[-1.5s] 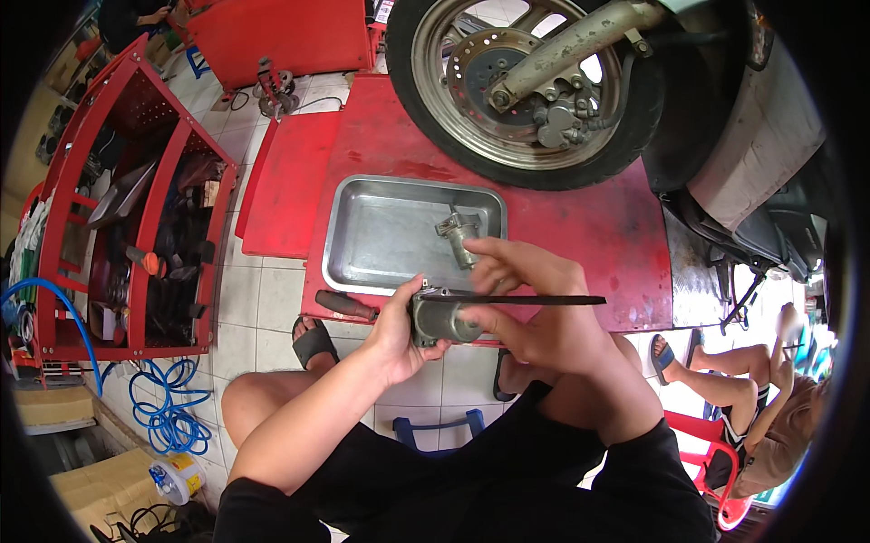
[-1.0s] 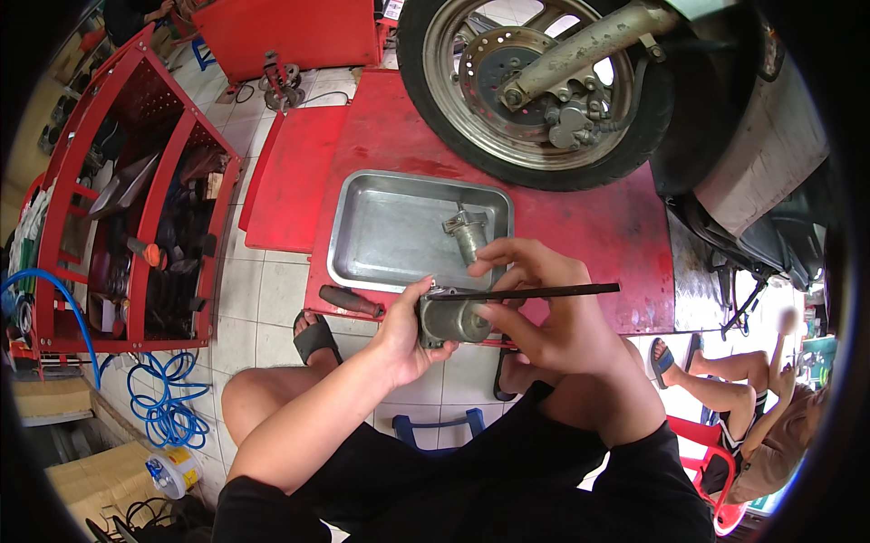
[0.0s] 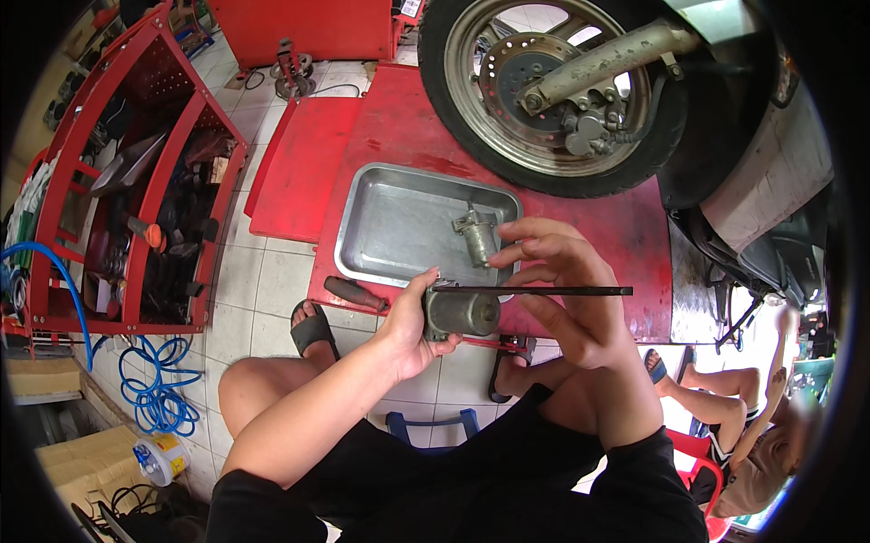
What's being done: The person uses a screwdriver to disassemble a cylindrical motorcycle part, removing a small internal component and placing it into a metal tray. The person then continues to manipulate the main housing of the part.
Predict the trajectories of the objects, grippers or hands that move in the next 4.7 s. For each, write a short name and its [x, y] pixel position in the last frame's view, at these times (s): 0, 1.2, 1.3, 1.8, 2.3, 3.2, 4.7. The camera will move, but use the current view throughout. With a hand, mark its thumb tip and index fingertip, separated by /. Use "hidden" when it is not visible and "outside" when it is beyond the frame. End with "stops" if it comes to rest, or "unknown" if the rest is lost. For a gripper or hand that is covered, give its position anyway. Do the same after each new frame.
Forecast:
dark gray cylindrical starter motor: [461, 312] [454, 313] [455, 312] [430, 270] [426, 273] [449, 299] [358, 225]
long black screwdriver shaft: [533, 291] [559, 334] [560, 346] [532, 265] [510, 286] [541, 319] [603, 213]
left hand: [434, 267]/[460, 295] [429, 260]/[464, 285] [424, 255]/[461, 281] [469, 290]/[387, 202] [407, 231]/[381, 209] [421, 238]/[458, 256] [323, 192]/[357, 204]
right hand: [523, 296]/[527, 241] [509, 338]/[506, 329] [512, 342]/[507, 336] [527, 238]/[510, 234] [487, 279]/[470, 270] [550, 329]/[542, 322] [590, 207]/[593, 200]

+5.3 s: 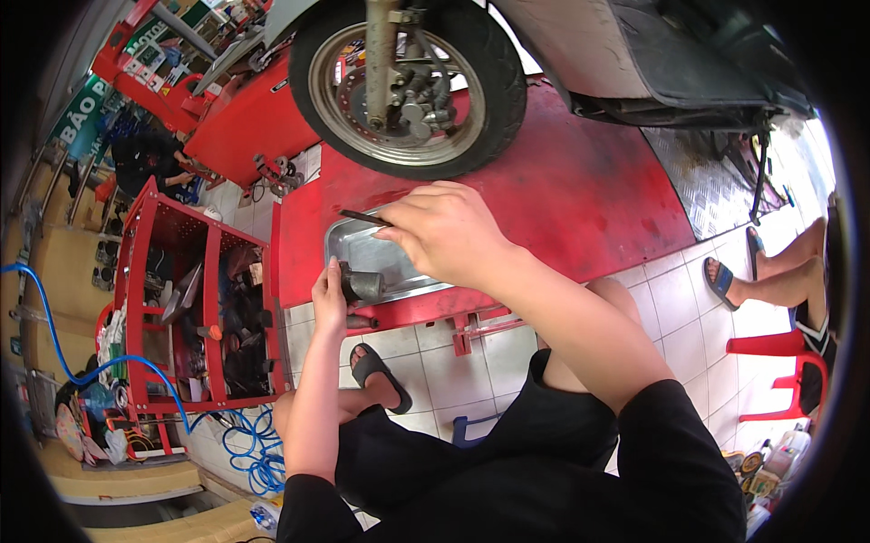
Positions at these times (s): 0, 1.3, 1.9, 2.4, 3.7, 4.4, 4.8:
dark gray cylindrical starter motor: [359, 284] [373, 244] [380, 241] [381, 231] [342, 234] [343, 235] [349, 237]
long black screwdriver shaft: [381, 221] [402, 200] [423, 193] [423, 198] [420, 205] stops
left hand: [329, 258]/[347, 267] [354, 226]/[347, 228] [388, 261]/[381, 233] [392, 243]/[377, 225] [358, 227]/[334, 226] [361, 234]/[338, 226] [357, 230]/[341, 242]
right hand: [388, 236]/[395, 222] [416, 215]/[424, 206] [430, 210]/[436, 199] [429, 212]/[439, 203] [428, 220]/[432, 209] stops

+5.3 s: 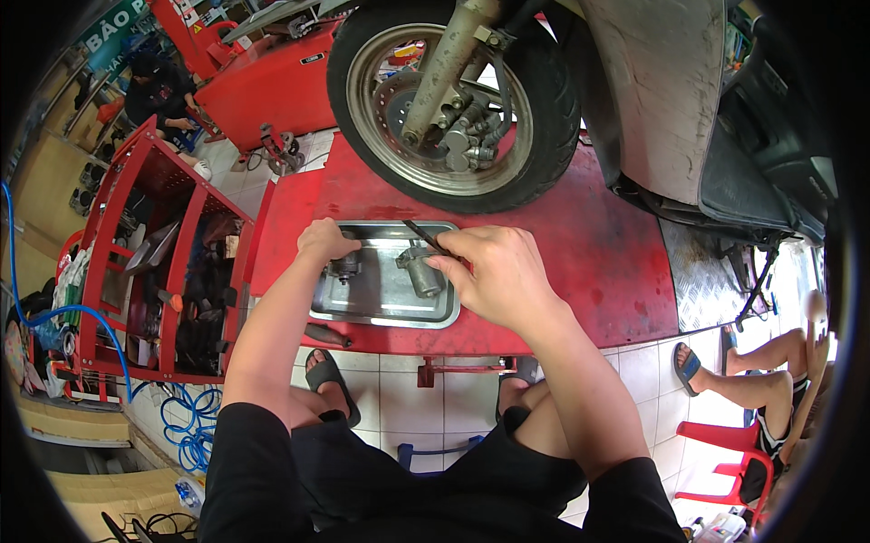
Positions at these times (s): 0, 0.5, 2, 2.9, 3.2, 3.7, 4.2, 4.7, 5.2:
dark gray cylindrical starter motor: [345, 263] hidden [332, 245] stops
silver cylindrical starter motor: [420, 269] [420, 269] [334, 292] [329, 280] [330, 280] [325, 279] [336, 284] [334, 285] [344, 285]
long black screwdriver shaft: [432, 242] [431, 237] [478, 244] [398, 258] [403, 257] [406, 279] [382, 320] [384, 319] [390, 326]
left hand: [358, 247]/[333, 241] [389, 248]/[360, 230] [292, 262]/[346, 244] [298, 236]/[333, 246] [298, 236]/[333, 248] [295, 238]/[324, 250] [307, 238]/[338, 247] [307, 239]/[339, 249] [315, 246]/[346, 251]
right hand: [440, 260]/[446, 251] [438, 261]/[445, 247] [475, 214]/[468, 226] [450, 265]/[414, 265] [431, 284]/[407, 274] [402, 301]/[402, 270] [393, 318]/[375, 340] [392, 319]/[377, 343] [392, 319]/[383, 343]

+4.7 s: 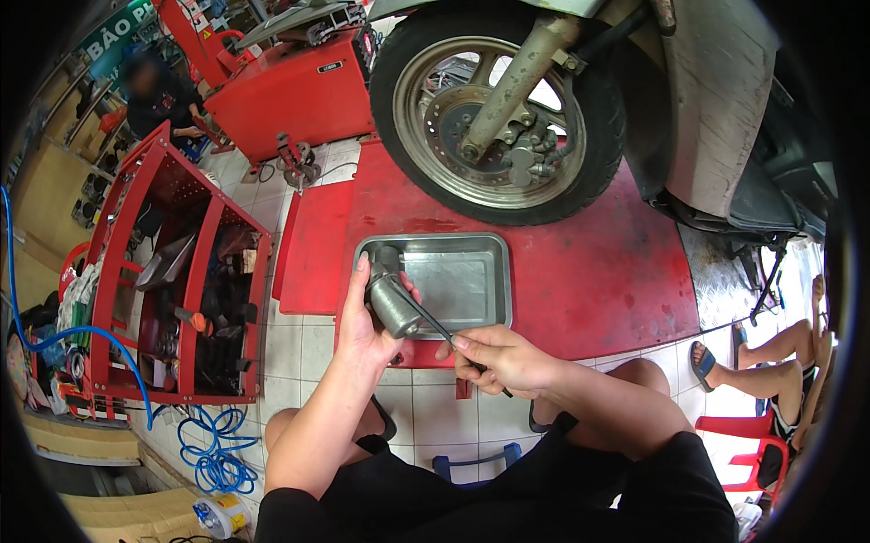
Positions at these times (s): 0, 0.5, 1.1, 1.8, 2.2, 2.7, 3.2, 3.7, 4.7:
silver cylindrical starter motor: [393, 304] [402, 304] [409, 294] [440, 301] stops
long black screwdriver shaft: [449, 337] [455, 344] [455, 323] [475, 340] [482, 340] [477, 343] [477, 349] [468, 352] [469, 348]
left hand: [359, 257]/[391, 266] [369, 264]/[398, 268] [391, 254]/[392, 262] [438, 261]/[435, 268] [442, 261]/[443, 270] stops
right hand: [458, 337]/[440, 361] [457, 337]/[448, 361] [454, 321]/[449, 336] [466, 342]/[467, 340] [470, 341]/[461, 341] [470, 348]/[456, 345] [473, 354]/[457, 349] [460, 359]/[456, 356] [469, 357]/[456, 349]

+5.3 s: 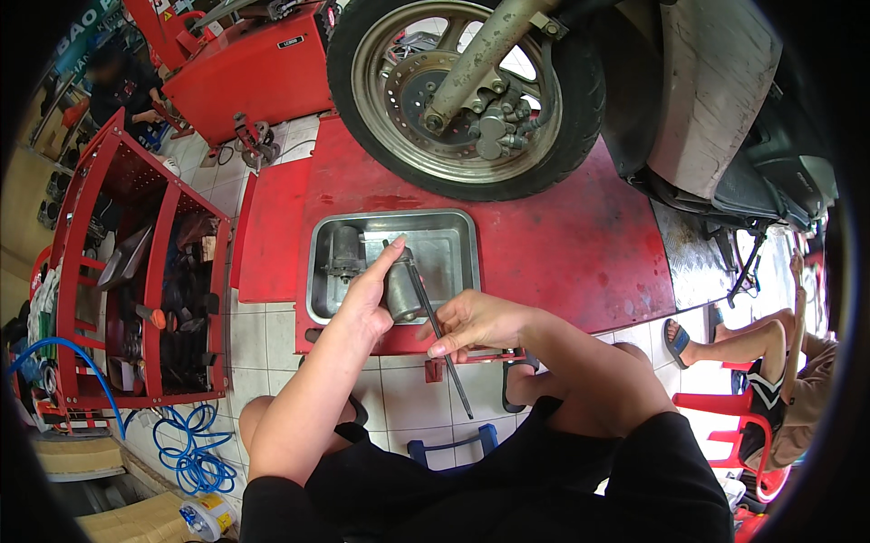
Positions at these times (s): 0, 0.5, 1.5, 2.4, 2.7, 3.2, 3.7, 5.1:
long black screwdriver shaft: [439, 335] [441, 337] [442, 336] [440, 339] [452, 326] [462, 277] [456, 290] [454, 293]
left hand: [402, 241]/[408, 250] [403, 241]/[408, 251] [401, 237]/[406, 255] [403, 239]/[405, 256] [402, 239]/[391, 248] [419, 255]/[392, 250] [413, 255]/[387, 254] [377, 235]/[385, 247]
right hand: [435, 352]/[422, 335] [435, 352]/[426, 339] [436, 349]/[425, 343] [432, 338]/[422, 344] [437, 327]/[435, 330] [427, 278]/[428, 279] [421, 282]/[423, 283] [411, 291]/[418, 292]

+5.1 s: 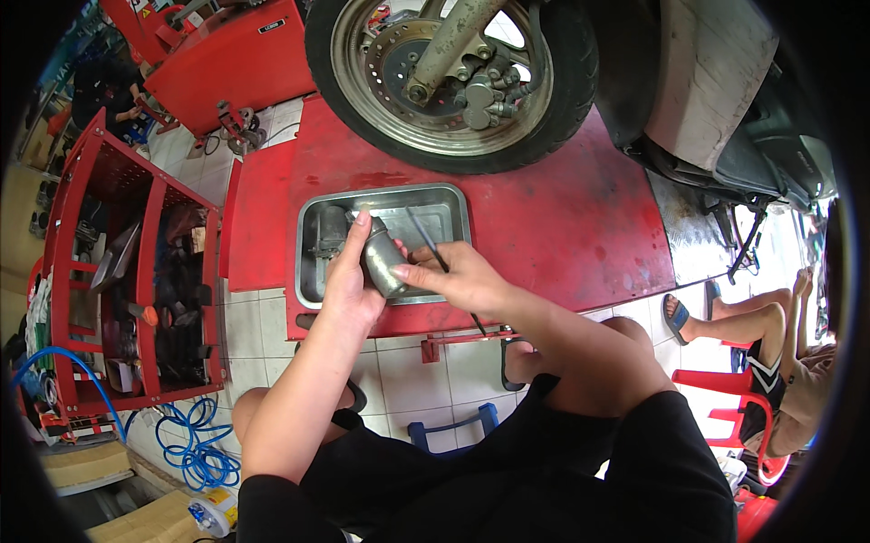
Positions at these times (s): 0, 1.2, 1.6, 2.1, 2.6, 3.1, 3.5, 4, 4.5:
silver cylindrical starter motor: [382, 261] [368, 267] [354, 277] [350, 281] [349, 281] [350, 281] [354, 280] stops
long black screwdriver shaft: [446, 270] [453, 291] [429, 297] [420, 309] [419, 304] [421, 305] [422, 309] [409, 278] [405, 263]
left hand: [363, 213]/[373, 226] [346, 223]/[365, 237] [329, 225]/[356, 239] [319, 226]/[353, 238] [318, 224]/[344, 232] [319, 224]/[353, 229] [324, 226]/[351, 235] [323, 227]/[338, 234] [319, 225]/[333, 235]
right hand: [400, 270]/[409, 271] [423, 269]/[412, 287] [421, 294]/[403, 315] [419, 291]/[404, 327] [421, 289]/[403, 323] [423, 287]/[408, 324] [421, 289]/[408, 323] [426, 289]/[421, 298] [421, 273]/[430, 274]

